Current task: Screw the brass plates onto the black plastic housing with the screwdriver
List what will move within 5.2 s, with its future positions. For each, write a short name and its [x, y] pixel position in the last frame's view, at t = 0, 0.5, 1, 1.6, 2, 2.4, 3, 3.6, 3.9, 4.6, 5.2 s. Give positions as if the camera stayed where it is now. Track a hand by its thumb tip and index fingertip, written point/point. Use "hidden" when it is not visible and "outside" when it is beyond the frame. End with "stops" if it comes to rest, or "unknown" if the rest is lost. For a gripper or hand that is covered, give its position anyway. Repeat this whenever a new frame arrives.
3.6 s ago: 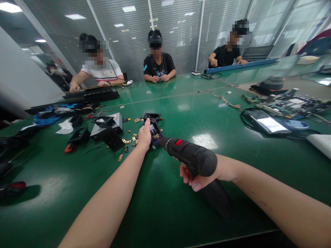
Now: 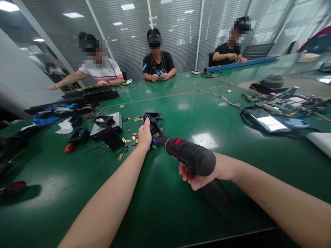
black cordless screwdriver: [191, 158] [191, 158] [192, 159] [190, 160] [187, 159] [185, 158] stops
right hand: [196, 204]/[182, 177] [195, 203]/[182, 176] [195, 202]/[183, 178] [193, 202]/[184, 177] [190, 201]/[181, 177] [190, 202]/[179, 177] [192, 202]/[176, 176] [193, 196]/[173, 175] [190, 196]/[174, 175] [194, 201]/[173, 174] [191, 199]/[175, 175]

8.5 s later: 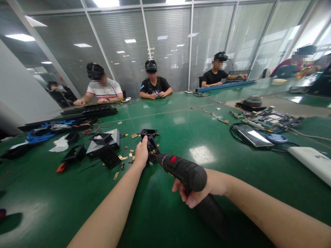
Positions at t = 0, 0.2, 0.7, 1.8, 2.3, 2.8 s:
right hand: [190, 223]/[174, 194] [191, 222]/[174, 194] [190, 223]/[175, 194] [191, 219]/[178, 195] [187, 221]/[178, 195] [183, 216]/[176, 191]

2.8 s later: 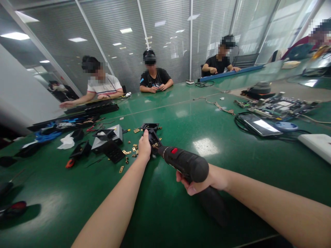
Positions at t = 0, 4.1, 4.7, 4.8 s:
right hand: [187, 205]/[179, 182] [186, 206]/[189, 183] stops

